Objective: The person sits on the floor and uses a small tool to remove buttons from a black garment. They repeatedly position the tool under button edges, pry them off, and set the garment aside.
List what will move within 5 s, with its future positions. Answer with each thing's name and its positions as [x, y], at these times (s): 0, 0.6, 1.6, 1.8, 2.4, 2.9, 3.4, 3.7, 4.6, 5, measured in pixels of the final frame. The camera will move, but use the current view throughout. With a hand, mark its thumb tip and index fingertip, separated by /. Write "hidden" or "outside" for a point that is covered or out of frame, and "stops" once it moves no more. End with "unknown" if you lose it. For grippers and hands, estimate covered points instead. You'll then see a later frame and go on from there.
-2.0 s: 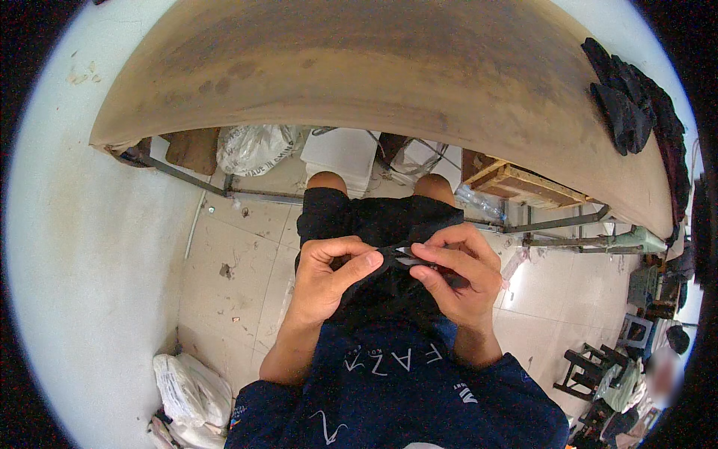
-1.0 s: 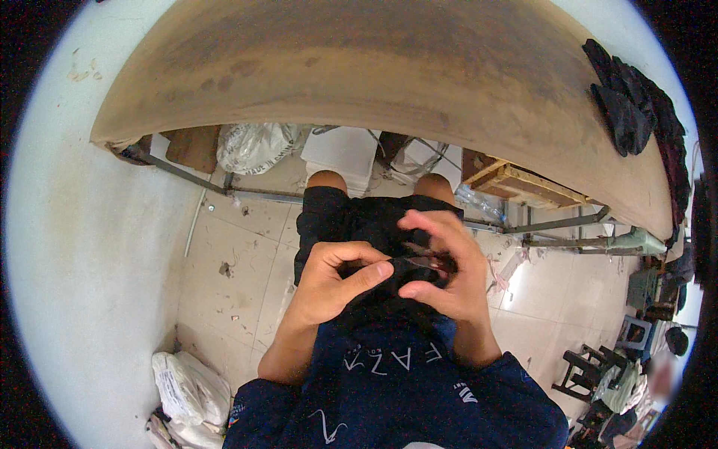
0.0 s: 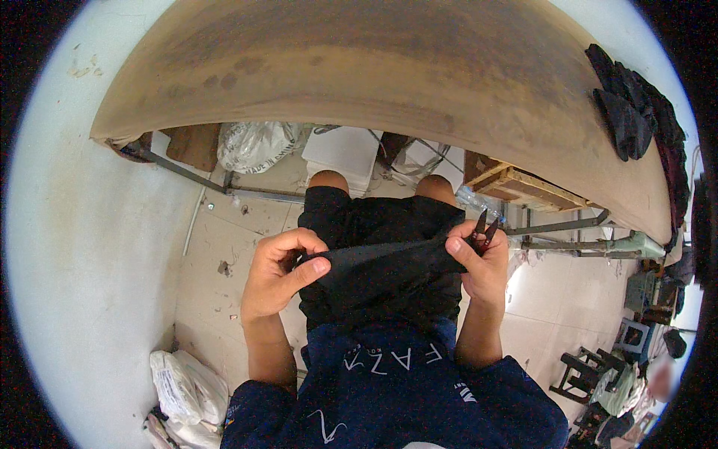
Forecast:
black button-up shirt: [384, 265] [383, 261] [388, 265] [394, 264] [412, 264] [399, 271] [403, 263] [397, 267] [399, 274] [393, 267]
small red thread snips: [482, 236] [521, 228] [469, 261] [489, 232] [477, 245] [453, 235] [448, 243] [429, 257] [433, 261] [494, 230]
left hand: [327, 266]/[322, 260] [312, 255]/[306, 248] [358, 236]/[359, 232] [372, 239]/[369, 227] [395, 256]/[368, 228] [393, 265]/[360, 241] [387, 253]/[350, 238] [385, 254]/[349, 237] [393, 263]/[356, 245] [369, 267]/[358, 242]
right hand: [445, 242]/[449, 243] [494, 217]/[500, 214] [440, 262]/[442, 258] [483, 230]/[481, 224] [465, 250]/[472, 224] [413, 249]/[412, 243] [431, 247]/[432, 219] [418, 265]/[423, 237] [410, 272]/[417, 241] [465, 235]/[466, 224]

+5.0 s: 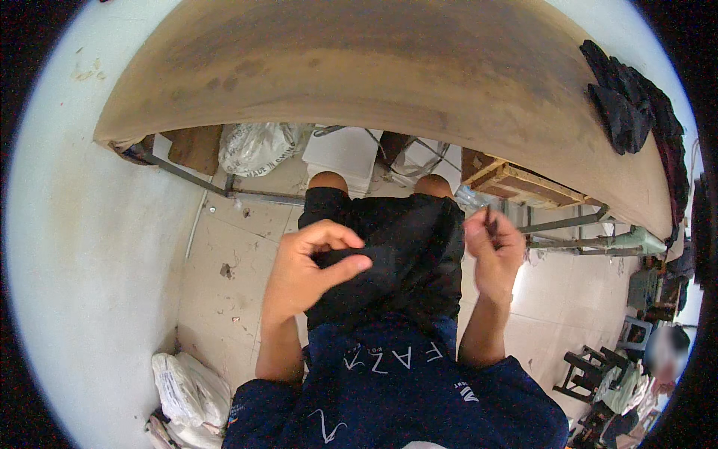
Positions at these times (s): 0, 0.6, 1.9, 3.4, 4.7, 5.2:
black button-up shirt: [390, 263] [400, 255] [370, 263] [351, 247] [355, 253] [346, 235]
small red thread snips: [489, 224] [496, 221] [632, 262] [405, 213] [409, 247] [388, 261]
left hand: [366, 262]/[356, 238] [383, 270]/[378, 253] [204, 223]/[211, 208] [306, 253]/[289, 243] [342, 247]/[340, 243] [353, 252]/[349, 245]
right hand: [461, 230]/[462, 220] [469, 223]/[476, 221] [625, 259]/[626, 254] [376, 225]/[368, 214] [389, 279]/[387, 232] [379, 273]/[373, 254]

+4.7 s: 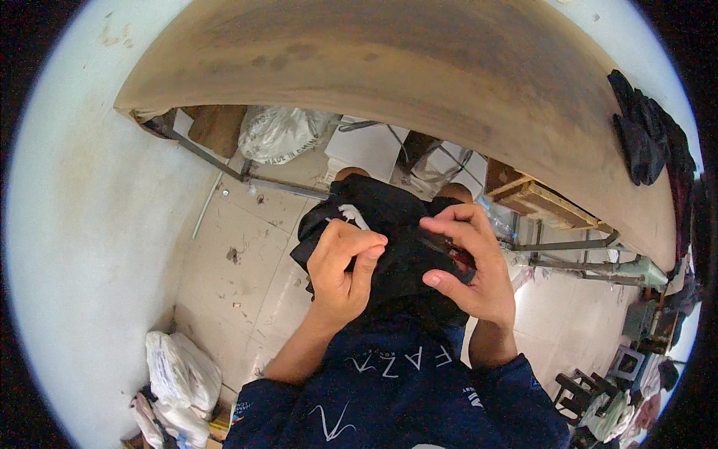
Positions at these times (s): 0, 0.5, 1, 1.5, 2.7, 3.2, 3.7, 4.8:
black button-up shirt: [393, 249] [386, 231] [387, 245] [382, 244] [382, 245] [381, 237] [378, 244] [392, 236]
small red thread snips: [447, 249] [423, 260] [437, 245] [453, 234] [420, 254] [404, 260] [410, 269] [440, 265]
left hand: [380, 242]/[379, 237] [390, 249]/[387, 241] [293, 204]/[296, 206] [333, 290]/[331, 294] [365, 253]/[367, 250] [367, 253]/[366, 246] [348, 243]/[348, 241] [377, 262]/[375, 251]
right hand: [423, 279]/[427, 232] [413, 272]/[410, 252] [411, 260]/[409, 240] [421, 247]/[420, 230] [412, 270]/[402, 239] [392, 273]/[383, 257] [396, 314]/[387, 255] [413, 262]/[419, 239]

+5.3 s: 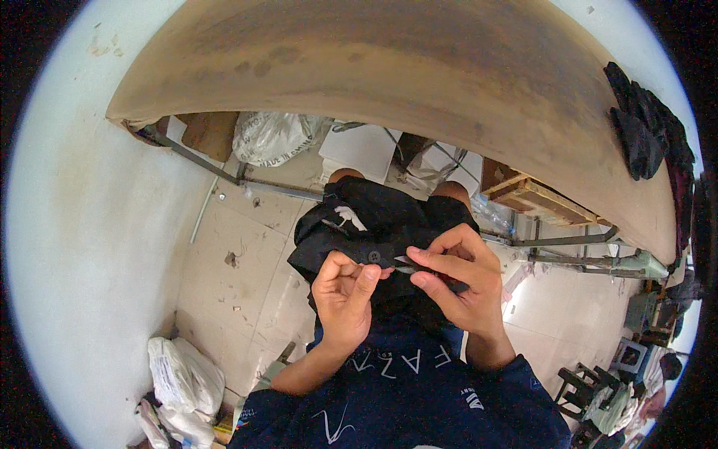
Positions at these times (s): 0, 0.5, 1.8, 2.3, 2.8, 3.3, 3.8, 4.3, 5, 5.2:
small red thread snips: [420, 268] [415, 263] [441, 278] [424, 268] [452, 274] [455, 298] [462, 254] [452, 267] [450, 260] [439, 261]
left hand: [370, 267]/[362, 272] [374, 267]/[364, 272] [385, 268]/[391, 257] [387, 269]/[391, 258] [372, 258]/[392, 265] [368, 256]/[387, 255] [341, 251]/[367, 237] [379, 267]/[389, 244] [384, 256]/[396, 248] [385, 259]/[397, 249]
right hand: [412, 280]/[413, 250] [409, 271]/[411, 252] [420, 277]/[429, 259] [424, 279]/[425, 262] [419, 284]/[439, 246] [413, 286]/[421, 274] [427, 258]/[441, 237] [414, 272]/[424, 252] [438, 271]/[446, 247] [434, 273]/[439, 252]

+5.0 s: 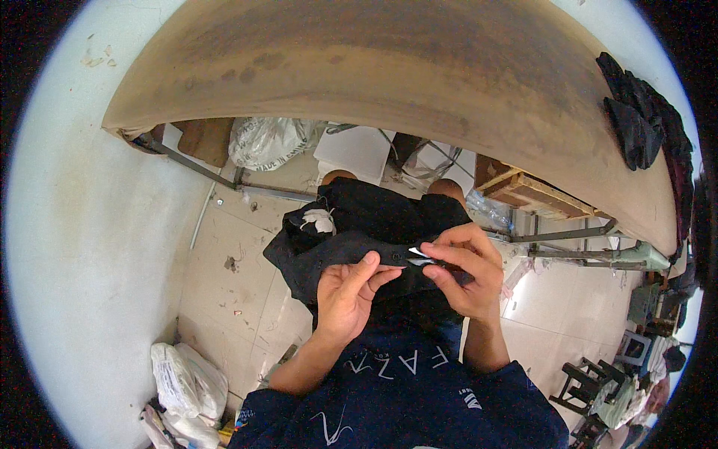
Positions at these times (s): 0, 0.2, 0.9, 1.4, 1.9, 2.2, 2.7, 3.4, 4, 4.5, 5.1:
small red thread snips: [432, 259] [420, 261] [430, 266] [454, 253] [445, 265] [440, 262] [439, 266] [450, 270] [431, 301] [486, 252] [439, 302]
left hand: [365, 257]/[376, 248] [365, 260]/[377, 249] [352, 254]/[371, 246] [306, 245]/[331, 236] [388, 265]/[392, 254] [377, 259]/[383, 248] [379, 260]/[384, 248] [378, 260]/[385, 254] [378, 259]/[383, 252] [349, 251]/[362, 236] [390, 254]/[400, 248]
right hand: [421, 270]/[426, 246] [416, 273]/[418, 252] [401, 273]/[416, 225] [436, 245]/[440, 233] [424, 263]/[432, 246] [431, 274]/[436, 248] [431, 275]/[426, 260] [424, 276]/[436, 250] [415, 276]/[416, 264] [459, 239]/[470, 237] [417, 277]/[425, 270]

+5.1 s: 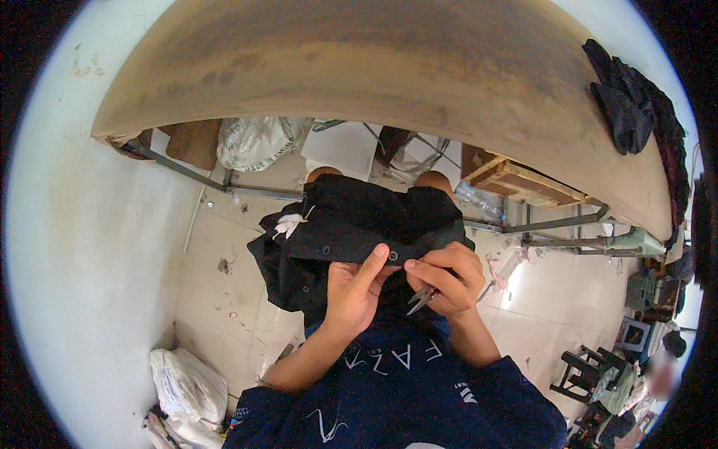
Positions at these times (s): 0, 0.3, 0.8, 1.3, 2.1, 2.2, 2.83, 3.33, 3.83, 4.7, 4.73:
small red thread snips: [426, 295] [442, 258] [425, 260] [416, 254] [428, 288] [426, 292] [426, 261] [423, 262] [451, 251] [432, 284] [434, 280]
left hand: [375, 248]/[385, 242] [368, 249]/[374, 240] [370, 249]/[370, 239] [372, 253]/[372, 243] [390, 259]/[392, 242] [389, 257]/[388, 239] [374, 249]/[378, 239] [376, 252]/[378, 236] [366, 250]/[376, 240] [380, 256]/[380, 239] [379, 255]/[379, 239]
right hand: [404, 271]/[410, 263] [412, 280]/[429, 238] [415, 269]/[408, 253] [416, 266]/[415, 247] [421, 270]/[418, 262] [413, 274]/[413, 265] [420, 271]/[419, 250] [417, 271]/[413, 254] [420, 265]/[438, 228] [412, 278]/[419, 258] [413, 279]/[422, 255]

